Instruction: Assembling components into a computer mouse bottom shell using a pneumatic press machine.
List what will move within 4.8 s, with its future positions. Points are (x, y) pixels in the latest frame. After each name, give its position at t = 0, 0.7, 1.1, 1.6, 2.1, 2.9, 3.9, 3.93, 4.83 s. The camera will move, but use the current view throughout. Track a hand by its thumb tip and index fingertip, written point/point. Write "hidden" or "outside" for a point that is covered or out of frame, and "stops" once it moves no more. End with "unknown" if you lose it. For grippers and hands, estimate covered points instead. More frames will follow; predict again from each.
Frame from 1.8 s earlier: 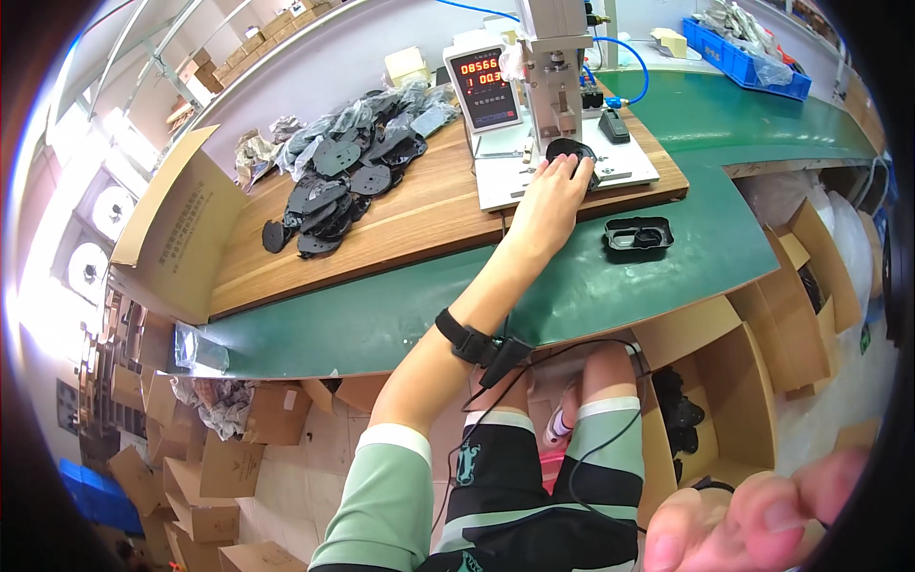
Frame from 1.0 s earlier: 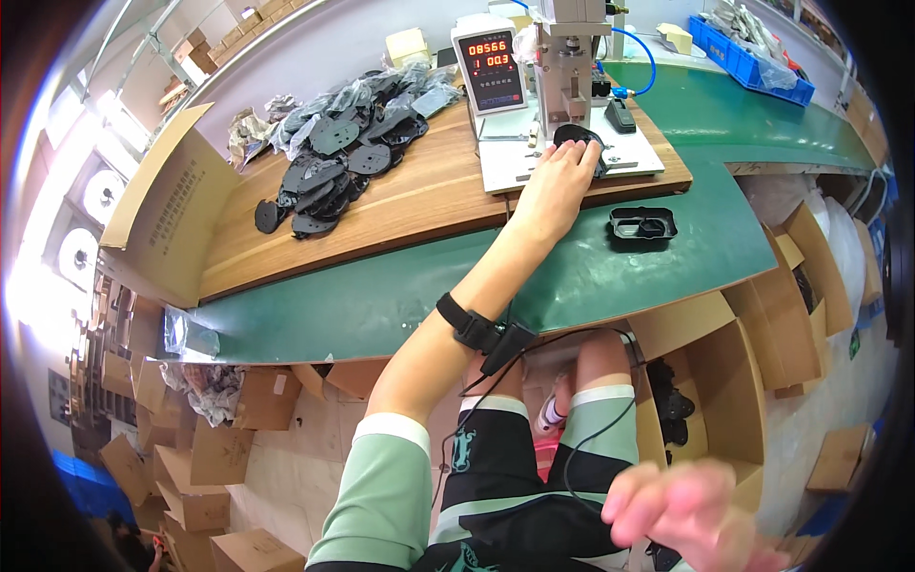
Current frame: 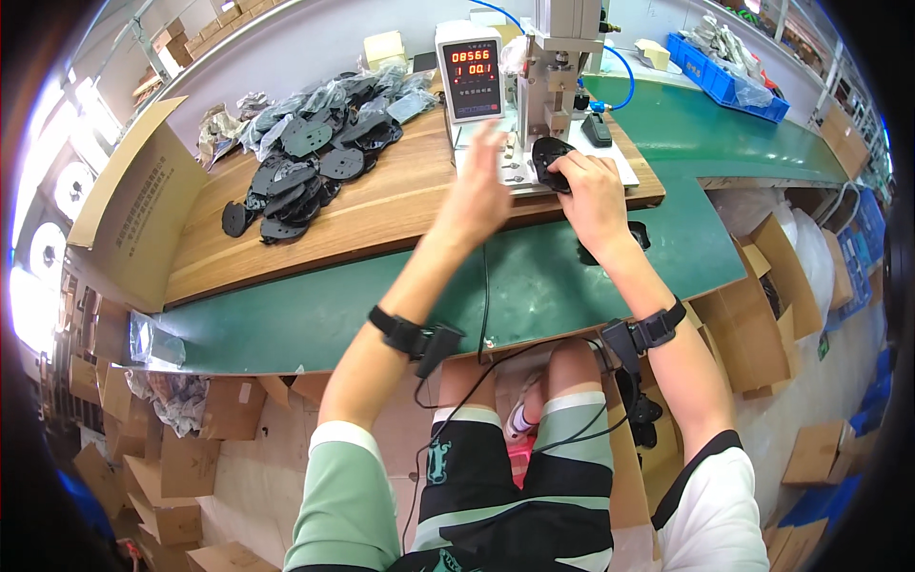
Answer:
black mouse bottom shell: (553, 162) (558, 163) (554, 162) (551, 161) (579, 170) (641, 422) hidden hidden hidden
black mouse bottom shell: (342, 163) (367, 179) (414, 192) (389, 160) (487, 168) (553, 157) (558, 154) (558, 156) (555, 162)
left hand: (493, 177)/(504, 131) (379, 182)/(356, 168) (394, 188)/(376, 171) (389, 171)/(372, 161) (472, 197)/(491, 167) (544, 183)/(561, 164) (546, 186)/(556, 130) (546, 187)/(556, 130) (446, 190)/(434, 180)
right hand: (563, 190)/(556, 170) (568, 186)/(561, 172) (565, 187)/(558, 171) (565, 188)/(556, 171) (595, 195)/(591, 175) (641, 433)/(646, 428) (565, 208)/(559, 169) (564, 204)/(558, 170) (571, 190)/(558, 170)

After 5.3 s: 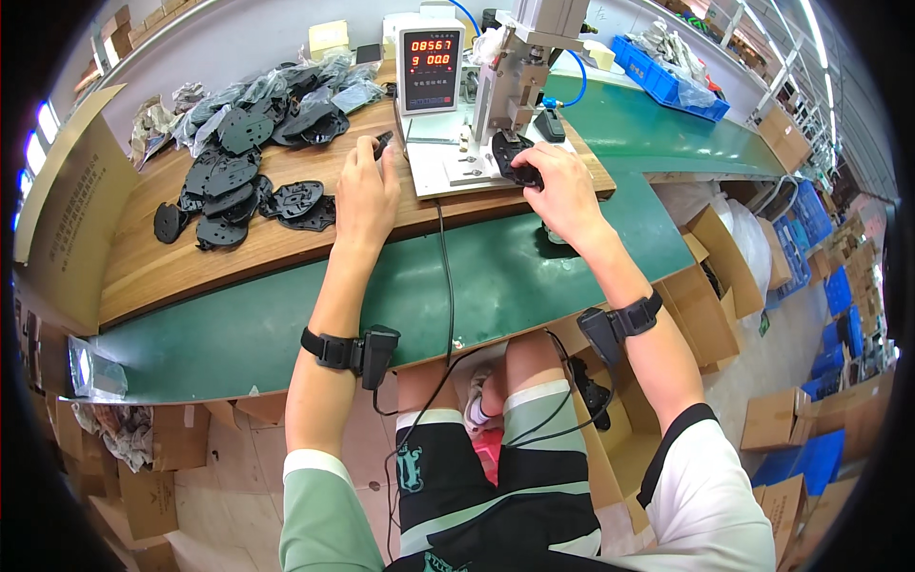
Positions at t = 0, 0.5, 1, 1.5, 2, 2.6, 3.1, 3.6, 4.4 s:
black mouse bottom shell: (515, 157) (515, 157) (524, 146) (640, 342) (597, 400) hidden hidden hidden hidden
black mouse bottom shell: (380, 146) (408, 134) (450, 140) (527, 159) (527, 152) (526, 155) (519, 156) stops
black mouse bottom shell: (296, 199) (296, 199) (296, 199) (296, 199) (296, 199) (296, 199) (296, 199) (311, 191) (334, 160)
left hand: (386, 152)/(376, 147) (403, 159)/(402, 132) (438, 169)/(441, 136) (505, 195)/(538, 170) (507, 182)/(528, 161) (505, 182)/(526, 157) (499, 189)/(513, 145) (323, 188)/(310, 183) (336, 170)/(325, 154)
right hand: (531, 186)/(522, 166) (532, 187)/(521, 163) (545, 169)/(532, 149) (647, 367)/(651, 349) (596, 409)/(598, 401) (579, 353)/(576, 344) (528, 185)/(518, 159) (531, 188)/(520, 169) (531, 188)/(518, 167)

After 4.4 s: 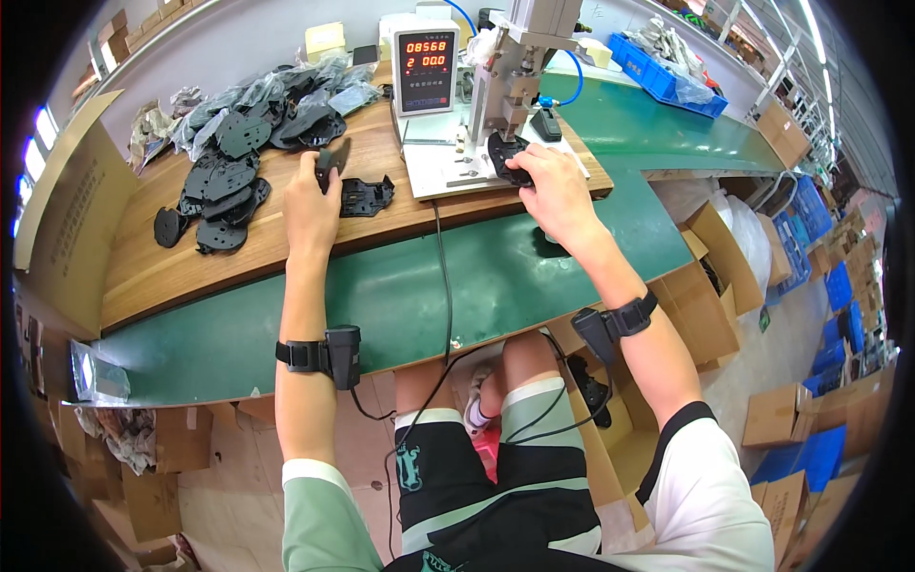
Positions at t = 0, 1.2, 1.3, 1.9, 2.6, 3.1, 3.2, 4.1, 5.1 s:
black mouse bottom shell: (510, 159) (508, 156) (509, 155) (598, 371) (592, 397) hidden hidden hidden hidden
black mouse bottom shell: (332, 162) (377, 147) (382, 144) (520, 153) (516, 150) (512, 150) (524, 153) (510, 159) (510, 155)
black mouse bottom shell: (365, 197) (365, 197) (365, 197) (365, 197) (365, 197) (365, 197) (365, 197) (365, 197) (369, 173)
left hand: (334, 172)/(323, 156) (370, 174)/(373, 143) (372, 175)/(376, 143) (500, 187)/(527, 163) (498, 183)/(526, 158) (500, 181)/(521, 158) (513, 183)/(533, 159) (450, 193)/(464, 141) (374, 186)/(380, 162)
right hand: (528, 187)/(515, 167) (527, 182)/(514, 167) (528, 181)/(514, 167) (612, 384)/(609, 372) (581, 404)/(579, 402) (578, 393)/(570, 392) (590, 396)/(585, 392) (524, 184)/(515, 163) (528, 183)/(519, 164)

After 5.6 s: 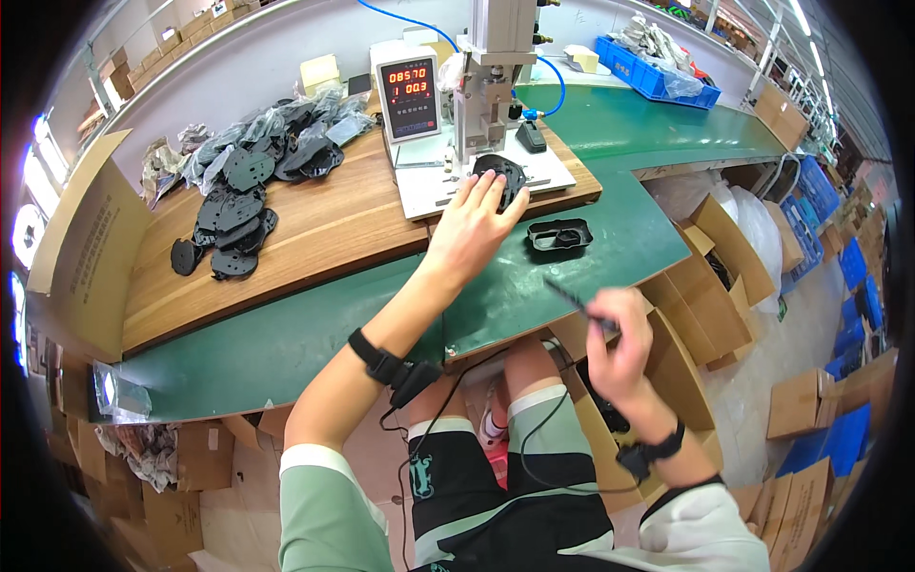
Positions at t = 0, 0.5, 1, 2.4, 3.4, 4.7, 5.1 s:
black mouse bottom shell: (579, 305) (615, 403) hidden hidden hidden hidden hidden
black mouse bottom shell: (499, 179) (501, 165) (498, 165) (500, 173) (498, 173) (610, 399) hidden
black mouse bottom shell: hidden hidden hidden hidden (358, 186) (499, 166) (498, 166)
left hand: (492, 215)/(522, 186) (501, 191)/(517, 175) (497, 196)/(512, 174) (370, 194)/(353, 161) (359, 196)/(360, 176) (494, 194)/(515, 175) (496, 195)/(510, 169)
right hand: (593, 324)/(594, 311) (622, 408)/(625, 402) (593, 403)/(592, 405) (523, 196)/(511, 175) (521, 198)/(511, 177) (604, 407)/(610, 400) (593, 402)/(590, 398)

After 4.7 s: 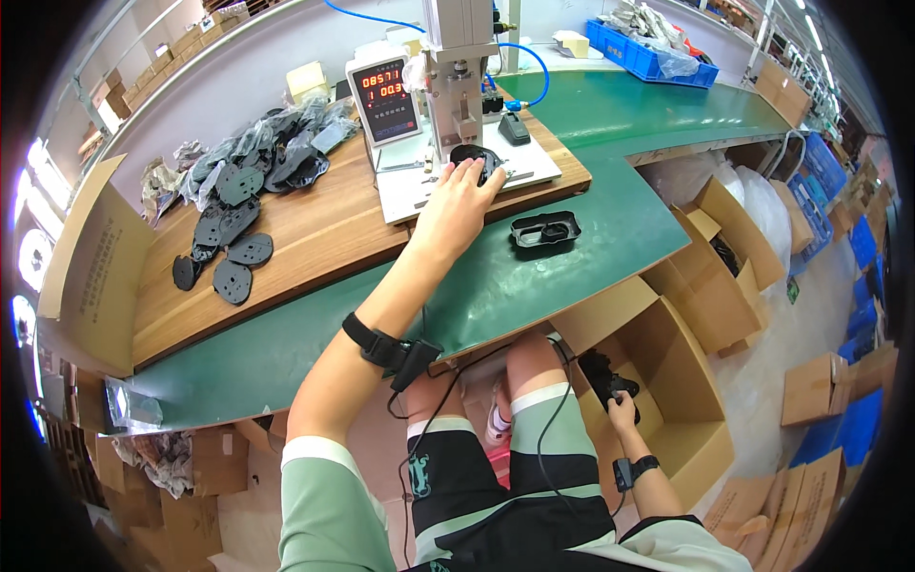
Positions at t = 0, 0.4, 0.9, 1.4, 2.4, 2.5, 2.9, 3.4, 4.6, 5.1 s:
black mouse bottom shell: (476, 163) (474, 163) (474, 167) (473, 164) (475, 170) (476, 171) (473, 169) (476, 168) (613, 393) (613, 388)
black mouse bottom shell: hidden hidden hidden hidden (342, 195) (338, 189) (327, 190) (352, 186) (475, 164) (472, 165)
black mouse bottom shell: hidden hidden hidden hidden (317, 202) (314, 207) (299, 227) stops
left hand: (473, 192)/(493, 170) (475, 193)/(488, 165) (480, 199)/(483, 171) (476, 200)/(485, 155) (356, 215)/(349, 202) (343, 197)/(337, 193) (329, 189)/(317, 178) (353, 199)/(348, 175) (473, 194)/(493, 169) (468, 197)/(491, 173)
right hand: (610, 399)/(616, 391) (599, 394)/(596, 390) (570, 356)/(561, 353) (494, 201)/(482, 173) (500, 195)/(481, 177) (500, 194)/(481, 177) (498, 194)/(477, 176) (501, 192)/(481, 175) (617, 405)/(619, 397) (606, 393)/(605, 389)

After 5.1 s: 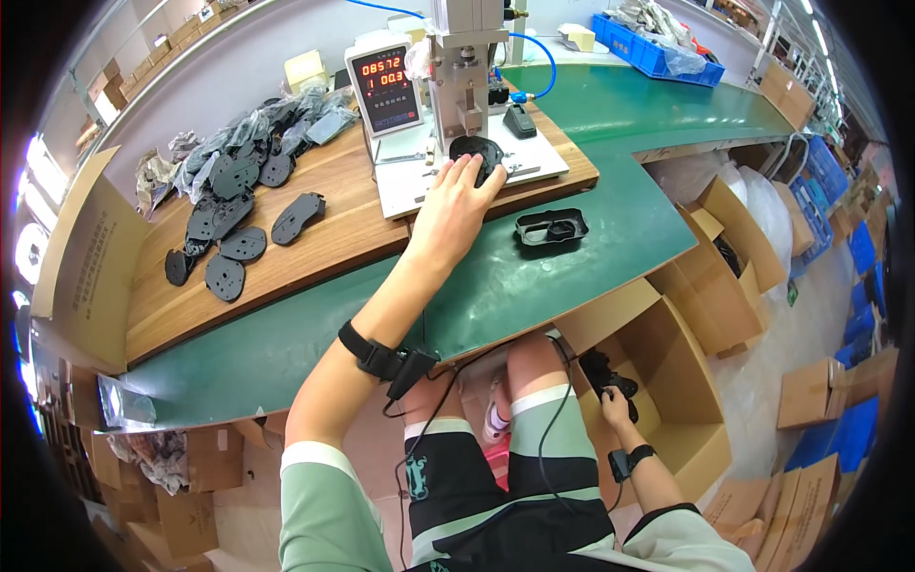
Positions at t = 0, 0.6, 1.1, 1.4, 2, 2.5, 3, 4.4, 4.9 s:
black mouse bottom shell: (476, 157) (476, 159) (477, 153) (474, 163) (475, 161) (476, 161) (478, 160) (610, 394) hidden
black mouse bottom shell: (297, 217) (297, 217) (297, 217) (297, 217) (327, 190) (317, 189) (324, 186) (481, 157) (473, 160)
left hand: (471, 191)/(496, 166) (468, 191)/(495, 163) (468, 194)/(482, 143) (358, 190)/(335, 140) (335, 184)/(315, 189) (320, 195)/(313, 179) (324, 199)/(318, 178) (478, 190)/(494, 164) (462, 192)/(478, 149)
right hand: (604, 392)/(604, 388) (593, 374)/(588, 368) (492, 204)/(480, 167) (494, 176)/(480, 171) (499, 187)/(483, 169) (500, 187)/(484, 170) (502, 184)/(485, 168) (603, 400)/(602, 401) (528, 256)/(527, 204)

